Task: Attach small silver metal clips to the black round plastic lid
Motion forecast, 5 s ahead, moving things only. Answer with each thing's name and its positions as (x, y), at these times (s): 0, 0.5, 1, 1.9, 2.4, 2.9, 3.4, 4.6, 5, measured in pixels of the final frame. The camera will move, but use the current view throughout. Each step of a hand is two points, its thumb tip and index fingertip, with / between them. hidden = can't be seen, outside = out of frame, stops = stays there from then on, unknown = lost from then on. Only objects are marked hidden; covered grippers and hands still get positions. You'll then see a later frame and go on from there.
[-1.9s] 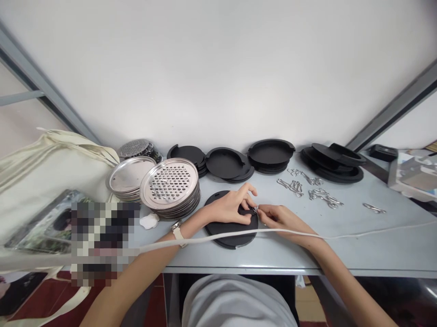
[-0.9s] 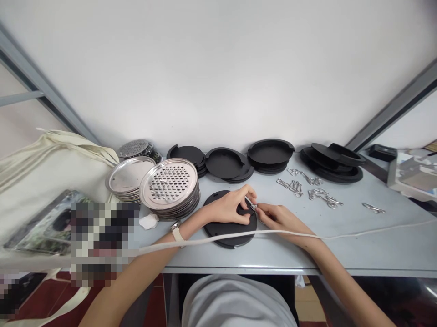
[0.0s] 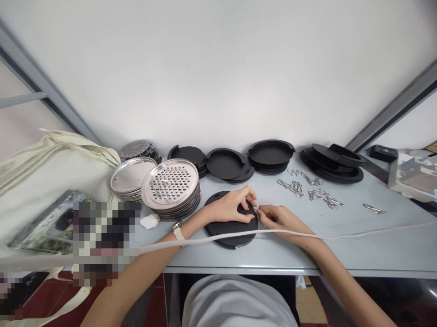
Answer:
left hand: (253, 220)/(256, 201) (253, 219)/(257, 200) (252, 219)/(256, 198) (251, 217)/(259, 201) (252, 218)/(258, 192) (250, 215)/(256, 187) (252, 217)/(258, 191) stops
right hand: (258, 214)/(271, 224) (257, 213)/(270, 224) (258, 215)/(272, 223) (257, 212)/(266, 224) (258, 213)/(268, 225) (259, 213)/(271, 224) (256, 211)/(259, 222) (257, 211)/(263, 224) (257, 212)/(266, 224)

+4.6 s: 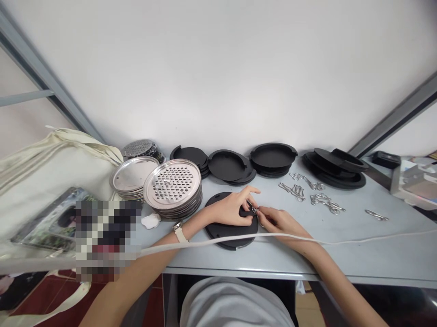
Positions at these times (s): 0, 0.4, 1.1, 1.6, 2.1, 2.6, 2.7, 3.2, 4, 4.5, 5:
small silver metal clip: (253, 207) (255, 211) (256, 211) (257, 212) (258, 213) (259, 213) (260, 213) (253, 205) (258, 211) stops
right hand: (258, 214)/(264, 227) (258, 215)/(267, 227) (259, 216)/(269, 227) (260, 218)/(272, 226) (261, 218)/(273, 226) (262, 217)/(275, 225) (262, 217)/(275, 226) (258, 213)/(266, 225) (260, 217)/(272, 226) (261, 216)/(272, 226) (259, 213)/(269, 224)

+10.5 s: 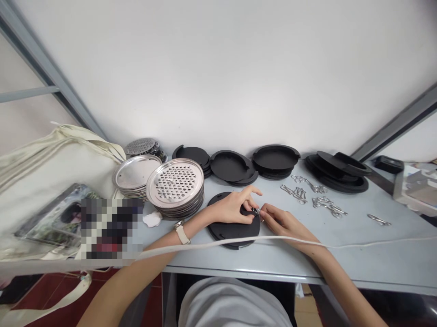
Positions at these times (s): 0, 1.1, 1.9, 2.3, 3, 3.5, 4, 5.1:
left hand: (253, 219)/(263, 196) (253, 220)/(262, 196) (252, 218)/(261, 194) (252, 219)/(262, 195) (253, 219)/(262, 187) (253, 221)/(264, 186) (255, 219)/(265, 185) (261, 216)/(264, 209)

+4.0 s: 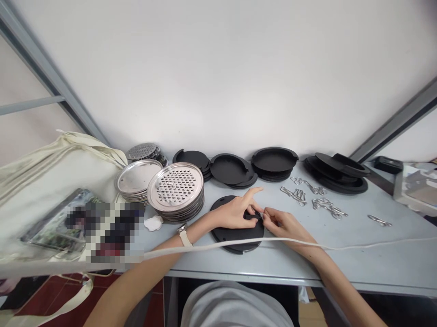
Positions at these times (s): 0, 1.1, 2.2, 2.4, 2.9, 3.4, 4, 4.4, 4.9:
left hand: (255, 221)/(264, 188) (261, 218)/(264, 211) (259, 218)/(268, 207) stops

